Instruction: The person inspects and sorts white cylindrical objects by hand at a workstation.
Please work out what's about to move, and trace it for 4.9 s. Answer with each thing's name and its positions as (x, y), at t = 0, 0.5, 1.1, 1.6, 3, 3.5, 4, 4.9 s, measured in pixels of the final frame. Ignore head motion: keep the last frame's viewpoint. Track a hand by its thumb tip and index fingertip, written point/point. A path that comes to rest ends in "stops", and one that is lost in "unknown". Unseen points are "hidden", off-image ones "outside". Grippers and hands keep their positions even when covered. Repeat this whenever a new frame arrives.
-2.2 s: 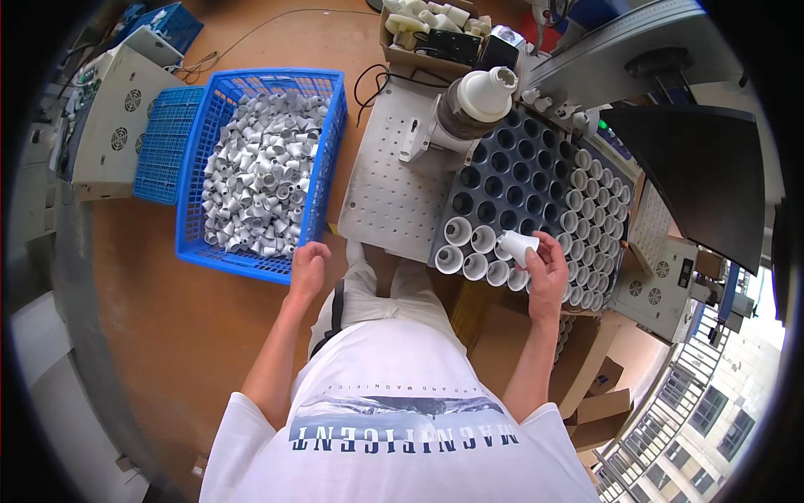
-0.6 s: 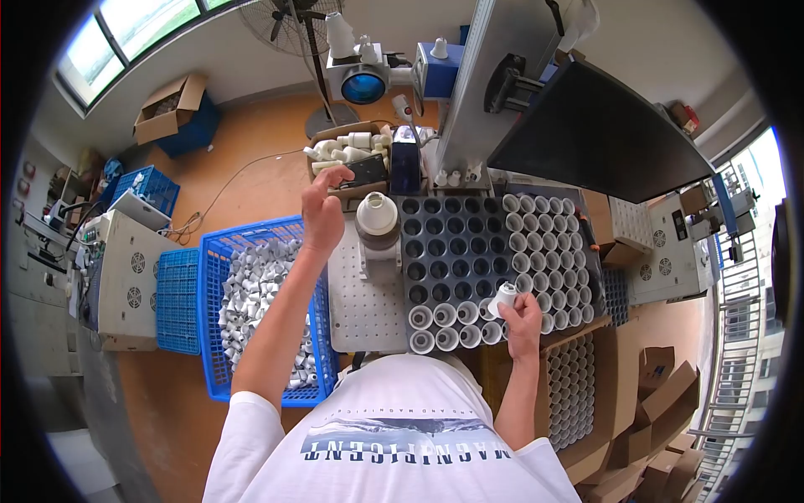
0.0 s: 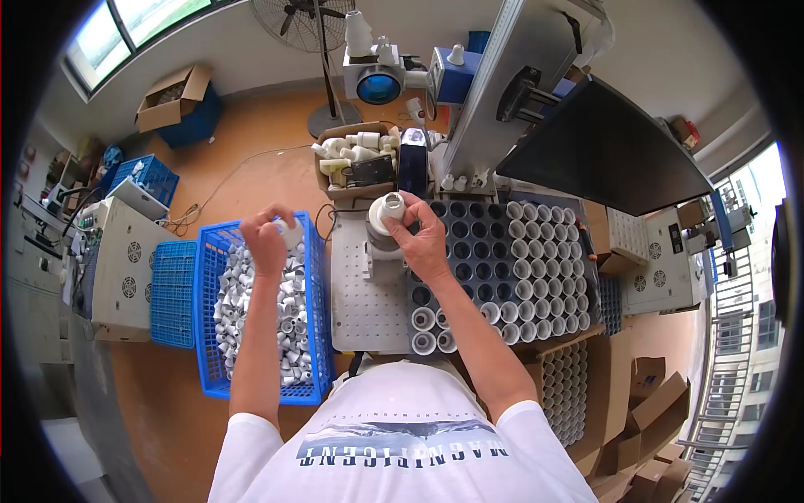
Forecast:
white plastic lamp cup: (423, 318) (423, 318) (434, 312) (442, 325) (464, 319) (463, 324) (448, 248) (387, 213)
left hand: (275, 229)/(290, 225) (269, 352)/(273, 350) (356, 360)/(353, 361) (360, 347)/(363, 345) (361, 331)/(365, 332) (350, 307)/(360, 300) (385, 204)/(401, 207) (267, 353)/(271, 348)
right hand: (388, 221)/(408, 224) (412, 267)/(427, 261) (429, 316)/(444, 307) (452, 318)/(444, 313) (464, 327)/(476, 320) (464, 327)/(483, 328) (449, 252)/(466, 260) (431, 352)/(418, 335)

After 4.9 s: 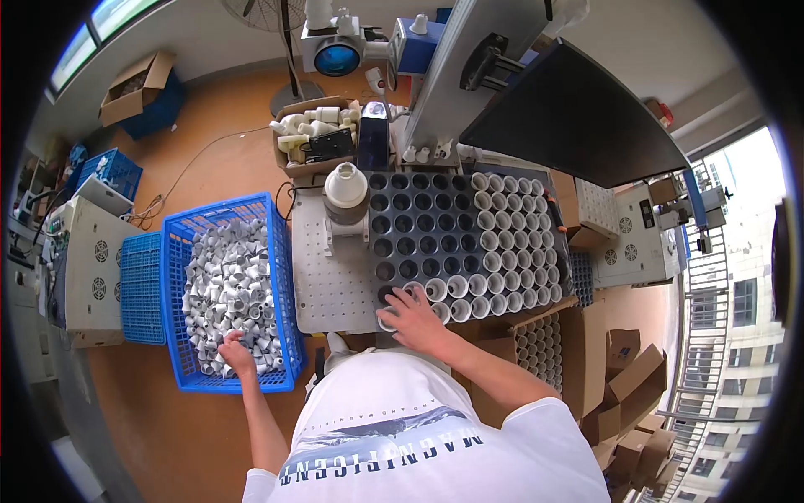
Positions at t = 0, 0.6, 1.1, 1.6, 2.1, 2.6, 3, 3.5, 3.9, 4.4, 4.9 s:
white plastic lamp cup: (345, 184) (345, 184) (345, 184) (345, 184) (345, 184) (345, 184) (345, 184) (194, 250) hidden hidden hidden
white plastic lamp cup: (388, 319) (404, 312) (410, 311) (400, 311) (403, 312) (401, 309) (423, 291) (342, 182) stops
left hand: (234, 342)/(238, 336) (276, 299)/(283, 292) (295, 270)/(304, 266) (289, 294)/(298, 286) (292, 286)/(304, 276) (292, 277)/(304, 266) (304, 185)/(319, 168) (180, 244)/(193, 239) (211, 335)/(217, 326) (266, 303)/(273, 293) (285, 268)/(290, 266)
right hand: (398, 330)/(383, 312) (410, 323)/(412, 296) (421, 319)/(426, 300) (407, 319)/(413, 296) (409, 320)/(414, 299) (407, 317)/(414, 295) (421, 298)/(438, 290) (340, 192)/(358, 182) (391, 257)/(405, 241) (417, 292)/(434, 277) (435, 321)/(441, 300)

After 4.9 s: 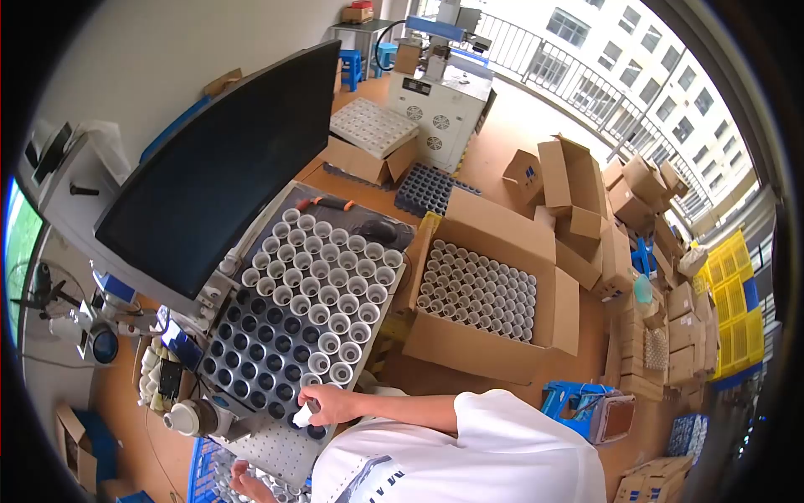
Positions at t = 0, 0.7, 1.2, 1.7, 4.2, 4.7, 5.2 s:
left hand: (240, 473)/(242, 467) (219, 449)/(222, 445) (202, 462)/(207, 456) (165, 447)/(156, 428) unknown
right hand: (313, 422)/(303, 402) (320, 421)/(323, 404) stops

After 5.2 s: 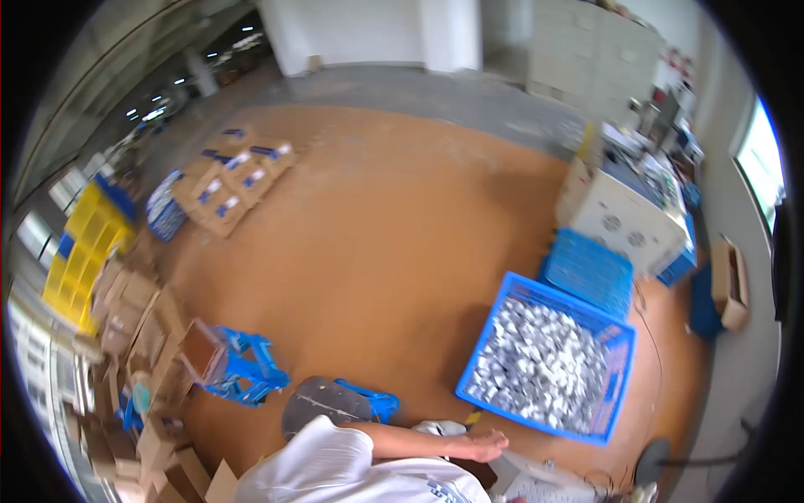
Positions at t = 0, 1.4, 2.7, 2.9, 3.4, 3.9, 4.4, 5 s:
left hand: (496, 454)/(498, 449) outside (543, 456)/(545, 461) (541, 479)/(542, 484) (528, 498)/(528, 502) (538, 498)/outside (566, 501)/outside outside
right hand: (501, 502)/outside outside outside outside outside outside outside outside

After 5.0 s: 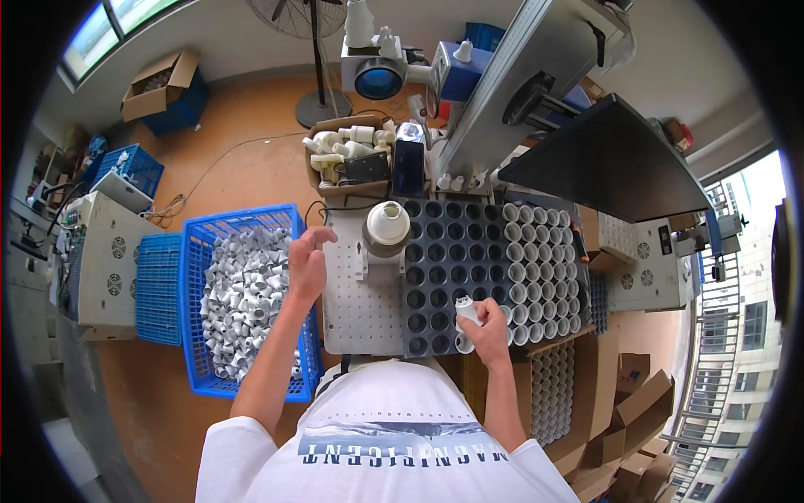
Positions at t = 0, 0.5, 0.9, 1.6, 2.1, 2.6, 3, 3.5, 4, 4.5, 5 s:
white plastic lamp cup: (466, 313) (469, 299) (443, 232) (389, 221) stops
white plastic lamp cup: (504, 317) (504, 317) (504, 317) (504, 317) hidden hidden hidden hidden (497, 298) (511, 302) (498, 278)
white plastic lamp cup: (487, 319) (487, 319) (487, 319) (487, 319) (489, 318) (491, 316) (498, 311) (473, 300) (467, 296) stops
left hand: (317, 258)/(333, 242) (339, 204)/(358, 178) (375, 209)/(390, 211) (251, 312)/(256, 307) (315, 309)/(325, 301) (331, 313)/(342, 306) (330, 309)/(341, 302) (324, 302)/(329, 298) (331, 231)/(347, 211) (352, 211)/(369, 182) (375, 216)/(396, 203)
right hand: (460, 320)/(481, 320) (466, 302)/(485, 307) (439, 240)/(455, 249) (440, 298)/(452, 298) (479, 330)/(500, 306) (488, 330)/(500, 314) (488, 321)/(503, 308) (467, 315)/(489, 286) (495, 305)/(505, 283) (513, 306)/(519, 301) (500, 284)/(508, 269)

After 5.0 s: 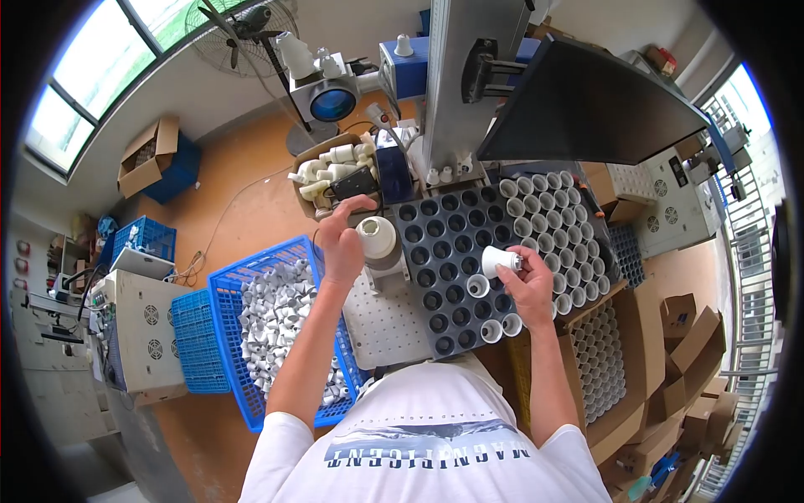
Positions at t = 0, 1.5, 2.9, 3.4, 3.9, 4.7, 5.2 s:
white plastic lamp cup: (500, 262) (374, 235) (374, 235) (374, 235) (374, 235) (265, 275) hidden
white plastic lamp cup: (477, 285) (477, 288) (464, 320) (463, 322) (466, 325) (369, 232) (371, 232)
left hand: (355, 235)/(372, 218) (335, 351)/(343, 340) (368, 337)/(377, 325) (369, 339)/(379, 327) (346, 315)/(357, 301) (249, 280)/(261, 271) (312, 355)/(318, 344)
right hand: (499, 269)/(505, 251) (477, 296)/(486, 277) (463, 321)/(478, 322) (461, 323)/(476, 323) (465, 326)/(479, 326) (370, 248)/(386, 246) (479, 310)/(486, 298)

